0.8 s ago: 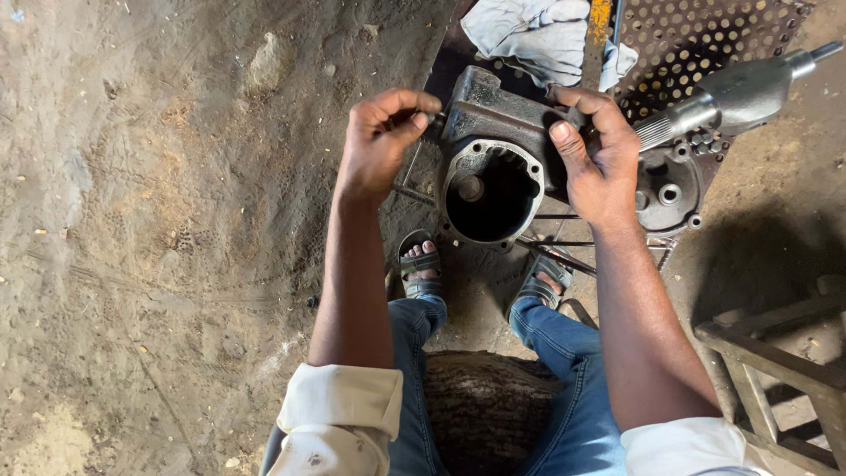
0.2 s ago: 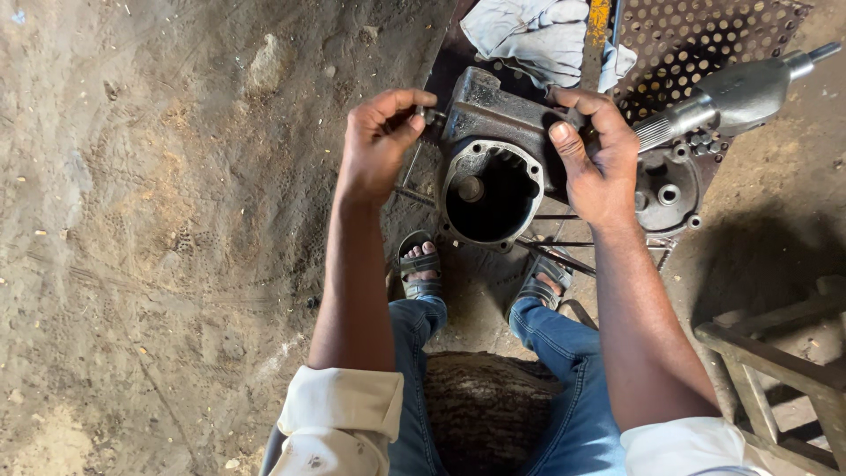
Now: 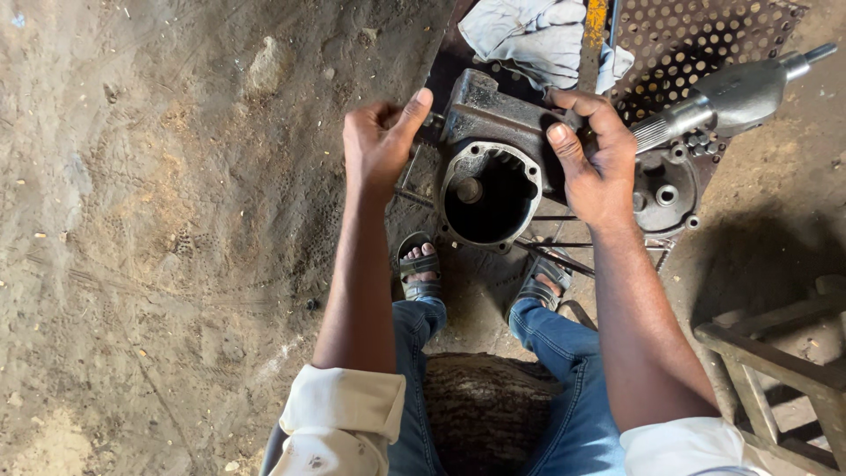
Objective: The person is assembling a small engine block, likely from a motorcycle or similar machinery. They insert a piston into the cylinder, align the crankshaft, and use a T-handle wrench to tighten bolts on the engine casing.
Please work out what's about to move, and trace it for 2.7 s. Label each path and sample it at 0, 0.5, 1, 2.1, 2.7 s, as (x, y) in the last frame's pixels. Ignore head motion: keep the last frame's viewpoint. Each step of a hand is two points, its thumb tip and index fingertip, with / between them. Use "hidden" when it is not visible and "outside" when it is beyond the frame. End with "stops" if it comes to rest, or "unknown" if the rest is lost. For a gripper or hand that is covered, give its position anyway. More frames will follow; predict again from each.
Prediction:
left hand: (426, 100)/(412, 127) (428, 93)/(417, 105) (422, 96)/(410, 137) (424, 102)/(404, 139) (430, 100)/(417, 132)

